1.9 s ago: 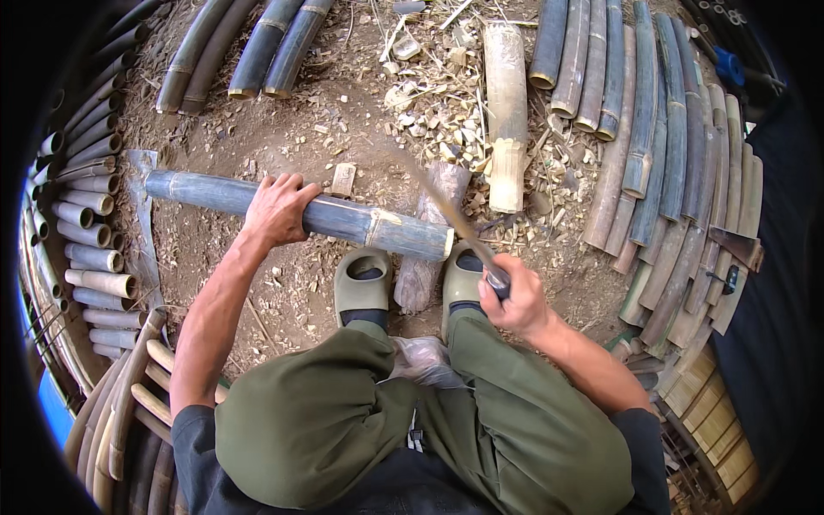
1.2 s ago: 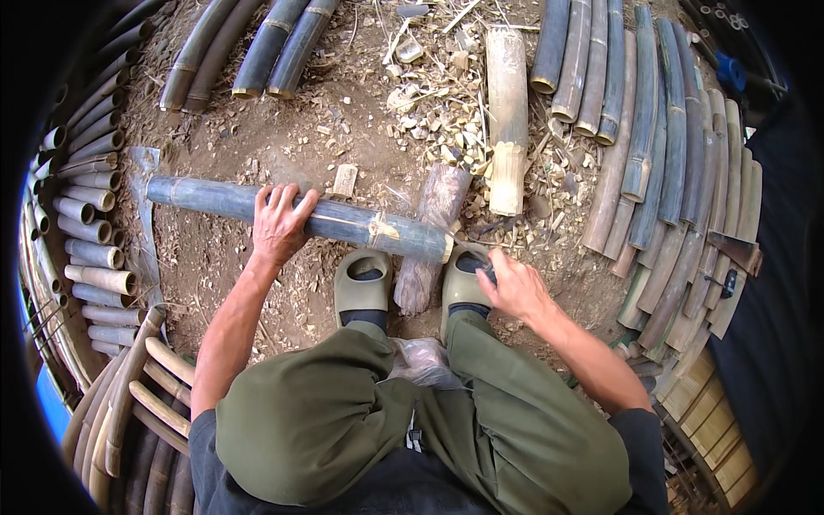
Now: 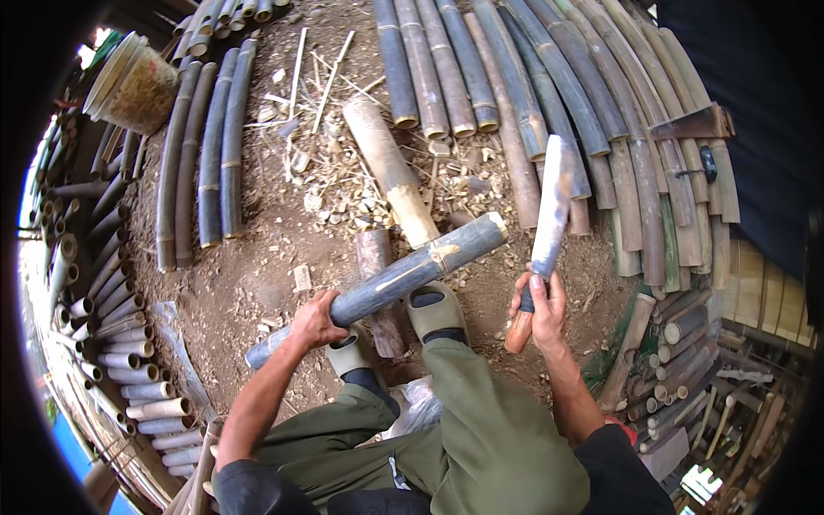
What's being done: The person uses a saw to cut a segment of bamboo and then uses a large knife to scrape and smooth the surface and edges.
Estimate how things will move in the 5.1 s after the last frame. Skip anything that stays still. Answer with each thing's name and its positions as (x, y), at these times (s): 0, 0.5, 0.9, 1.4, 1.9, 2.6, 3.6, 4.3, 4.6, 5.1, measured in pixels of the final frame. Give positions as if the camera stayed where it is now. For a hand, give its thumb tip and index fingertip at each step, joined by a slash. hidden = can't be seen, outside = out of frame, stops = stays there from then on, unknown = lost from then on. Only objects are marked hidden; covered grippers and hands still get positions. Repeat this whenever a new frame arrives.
dark blue-gray bamboo segment: (376, 292) (385, 300) (385, 301) (385, 297) (385, 295) (388, 302) (384, 304) (385, 297) (380, 300) (426, 352)
large knife with wooden handle: (547, 232) (469, 252) (469, 252) (517, 239) (487, 234) (461, 252) (420, 287) (491, 241) (468, 233) (466, 247)
left hand: (343, 333)/(336, 295) (350, 336)/(341, 304) (352, 334)/(344, 302) (354, 333)/(345, 301) (354, 330)/(344, 299) (356, 341)/(346, 307) (352, 333)/(342, 305) (353, 333)/(343, 303) (351, 337)/(340, 303) (417, 410)/(388, 354)
right hand: (536, 277)/(528, 265) (466, 289)/(464, 292) (467, 287)/(464, 293) (498, 264)/(491, 271) (482, 263)/(478, 271) (466, 287)/(465, 294) (444, 311)/(446, 319) (485, 265)/(479, 274) (475, 284)/(481, 274) (491, 290)/(502, 292)

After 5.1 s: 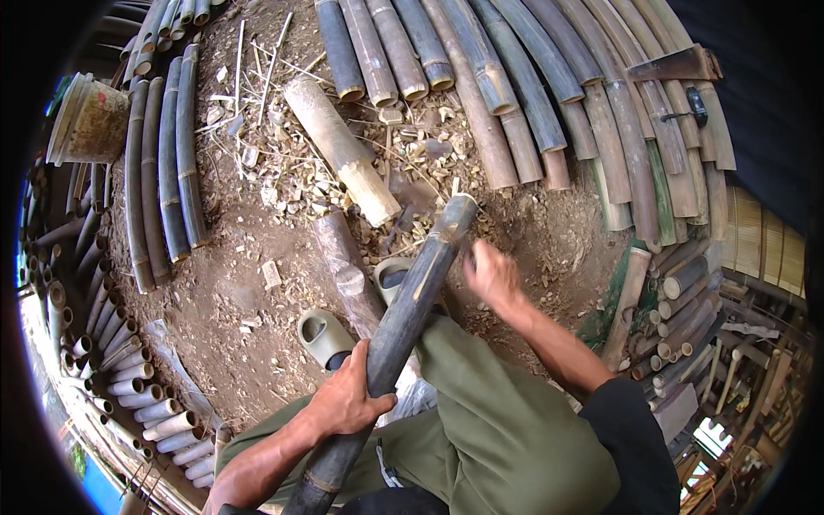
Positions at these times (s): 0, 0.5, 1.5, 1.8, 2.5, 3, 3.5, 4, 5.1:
large knife with wooden handle: (431, 216) (420, 254) (424, 232) (426, 200) (415, 235) (406, 248) (398, 269) (407, 243) (420, 205)
left hand: (394, 401)/(359, 344) (401, 401)/(371, 351) (376, 377)/(387, 360) (365, 372)/(389, 366) (365, 365)/(392, 367) (360, 370)/(389, 369) (350, 361)/(392, 374) (350, 362)/(393, 377) (345, 360)/(387, 370)
right hand: (464, 259)/(477, 260) (460, 268)/(470, 265) (456, 248)/(466, 245) (455, 251)/(464, 251) (450, 248)/(460, 246) (446, 255)/(451, 251) (443, 254)/(453, 254) (441, 254)/(445, 248) (451, 249)/(461, 251)

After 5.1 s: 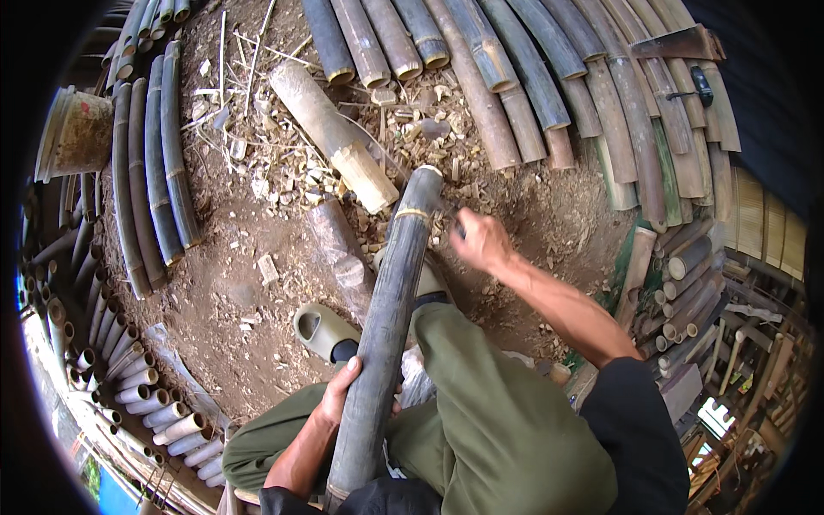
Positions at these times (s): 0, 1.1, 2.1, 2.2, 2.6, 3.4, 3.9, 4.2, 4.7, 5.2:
dark blue-gray bamboo segment: (386, 327) (343, 355) (235, 300) (232, 298) (227, 310) (228, 309) (229, 313) stops
large knife with wooden handle: (418, 188) (493, 153) (287, 365) (297, 387) (270, 354) (289, 399) (289, 400) (271, 328) (266, 318) (273, 332)
left hand: (348, 356)/(392, 362) outside/(326, 464) (278, 382)/(304, 358) (281, 383)/(306, 363) (274, 392)/(306, 371) (262, 387)/(295, 364) (260, 396)/(301, 372) (260, 393)/(297, 371) (255, 402)/(296, 374) (258, 394)/(301, 367)
right hand: (452, 233)/(463, 234) (492, 207)/(498, 212) (317, 355)/(316, 348) (313, 346)/(312, 340) (297, 350)/(297, 343) (309, 357)/(310, 351) (298, 352)/(303, 345) (295, 321)/(300, 318) (302, 313)/(300, 309) (298, 326)/(298, 323)

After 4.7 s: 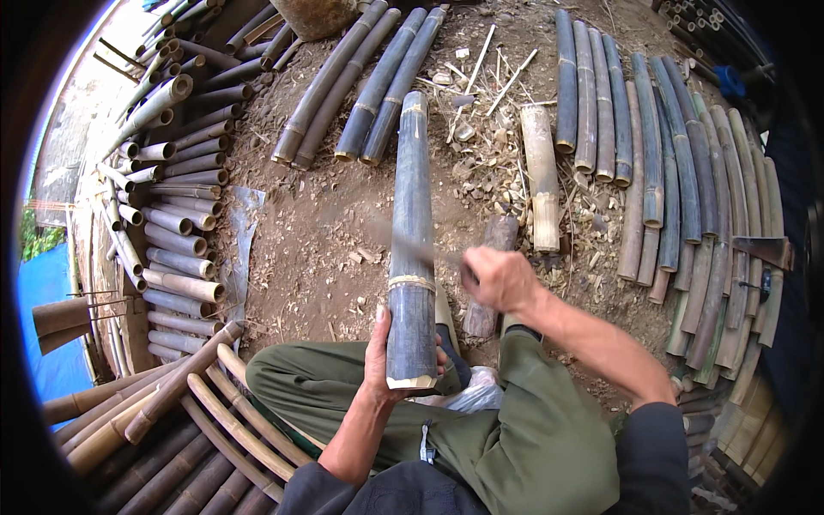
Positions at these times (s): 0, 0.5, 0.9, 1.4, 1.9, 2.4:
large knife with wooden handle: (435, 255) (439, 268) (398, 354) (402, 344) (400, 357) (394, 364)
right hand: (469, 273)/(473, 268) (464, 278)/(470, 275) (449, 322)/(458, 318) (452, 313)/(460, 309) (448, 323)/(455, 317) (450, 331)/(455, 325)

